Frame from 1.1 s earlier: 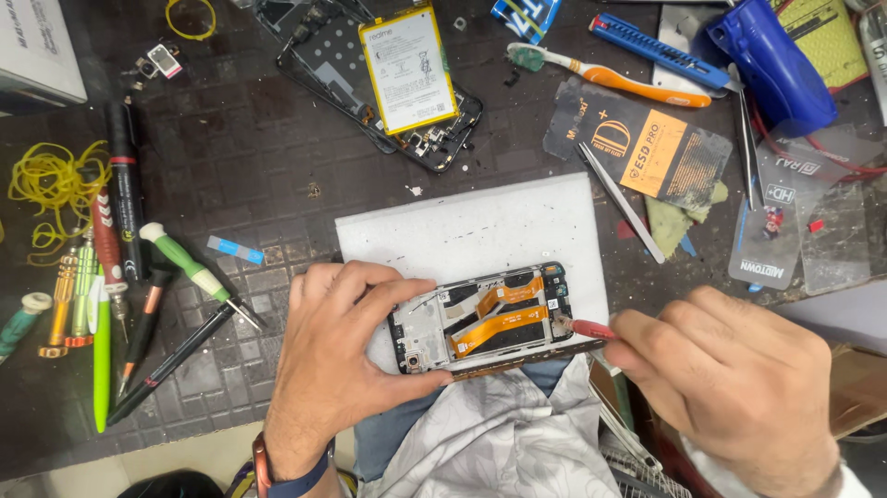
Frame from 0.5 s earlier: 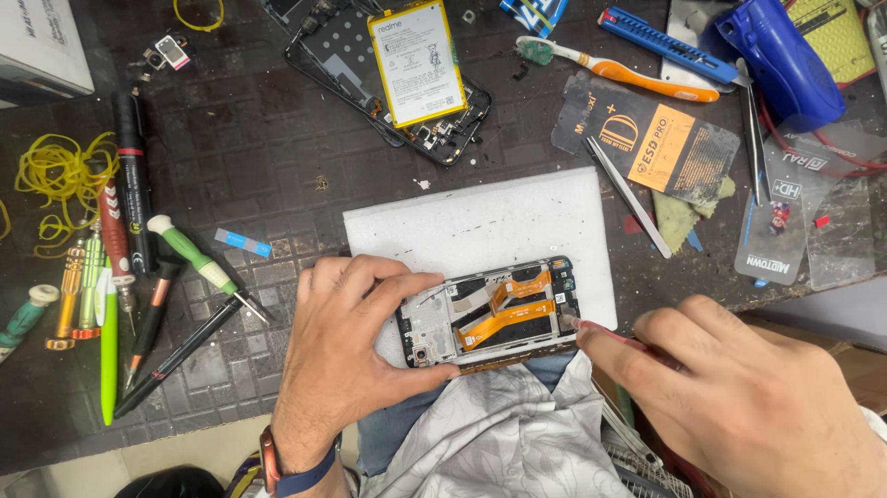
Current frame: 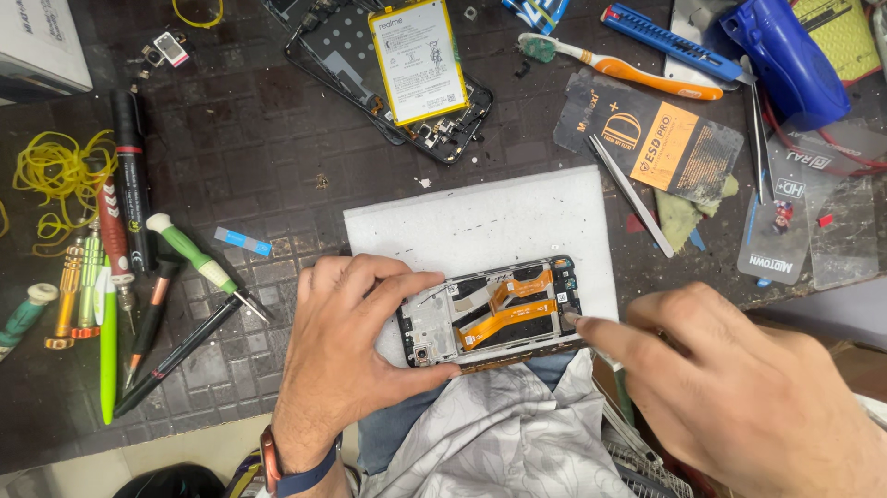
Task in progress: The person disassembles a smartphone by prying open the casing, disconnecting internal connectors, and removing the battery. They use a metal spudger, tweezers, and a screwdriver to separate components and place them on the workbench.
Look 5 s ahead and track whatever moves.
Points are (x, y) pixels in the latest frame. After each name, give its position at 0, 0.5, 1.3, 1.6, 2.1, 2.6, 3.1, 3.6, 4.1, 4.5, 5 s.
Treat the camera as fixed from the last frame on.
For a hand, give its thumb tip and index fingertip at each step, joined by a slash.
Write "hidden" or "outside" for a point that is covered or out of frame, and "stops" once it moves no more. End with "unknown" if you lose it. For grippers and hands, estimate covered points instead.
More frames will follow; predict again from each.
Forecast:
pink precision screwdriver: (610, 332) (594, 325) (682, 325) (702, 304) (665, 333) (794, 337) (606, 319) (599, 314) (598, 322) (627, 299) (486, 132)
small black plastic phone board cover: (565, 289) (565, 289) (565, 289) (565, 289) (565, 289) (565, 289) (565, 289) (564, 283) (563, 281) (582, 255) hidden
left hand: (449, 378)/(433, 283) (448, 379)/(433, 282) (450, 378)/(433, 281) (452, 371)/(410, 287) (548, 367)/(536, 336) (508, 332)/(502, 325) (476, 314)/(469, 301) (474, 314)/(467, 304) (473, 314)/(468, 300) (474, 312)/(469, 296) (465, 308)/(461, 294)
right hand: (626, 372)/(590, 320) (626, 375)/(604, 328) (697, 341)/(718, 307) (729, 309)/(761, 298) (709, 334)/(731, 333) (842, 334)/(803, 325) (565, 339)/(598, 295) (566, 322)/(592, 296) (565, 327)/(593, 300) (591, 293)/(613, 277) (480, 133)/(483, 119)

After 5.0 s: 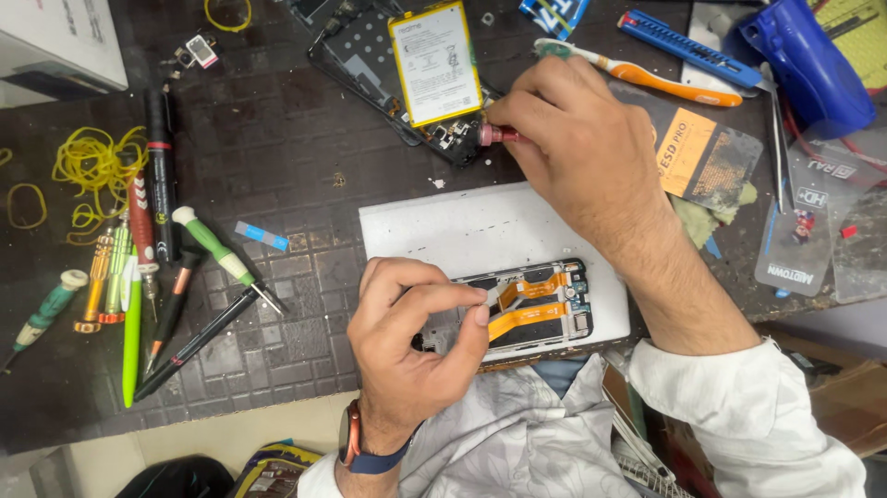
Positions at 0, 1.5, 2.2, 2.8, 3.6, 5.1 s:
pink precision screwdriver: (502, 134) (572, 107) (579, 105) (641, 112) (591, 122) (653, 76)
left hand: (476, 308)/(472, 295) (405, 119)/(400, 108) (435, 132)/(436, 116) (535, 210)/(527, 175) (546, 204)/(532, 180) (373, 124)/(373, 118)
right hand: (495, 135)/(498, 121) (552, 104)/(566, 99) (554, 97)/(568, 92) (718, 39)/(642, 95) (646, 67)/(578, 119) (595, 92)/(616, 99)

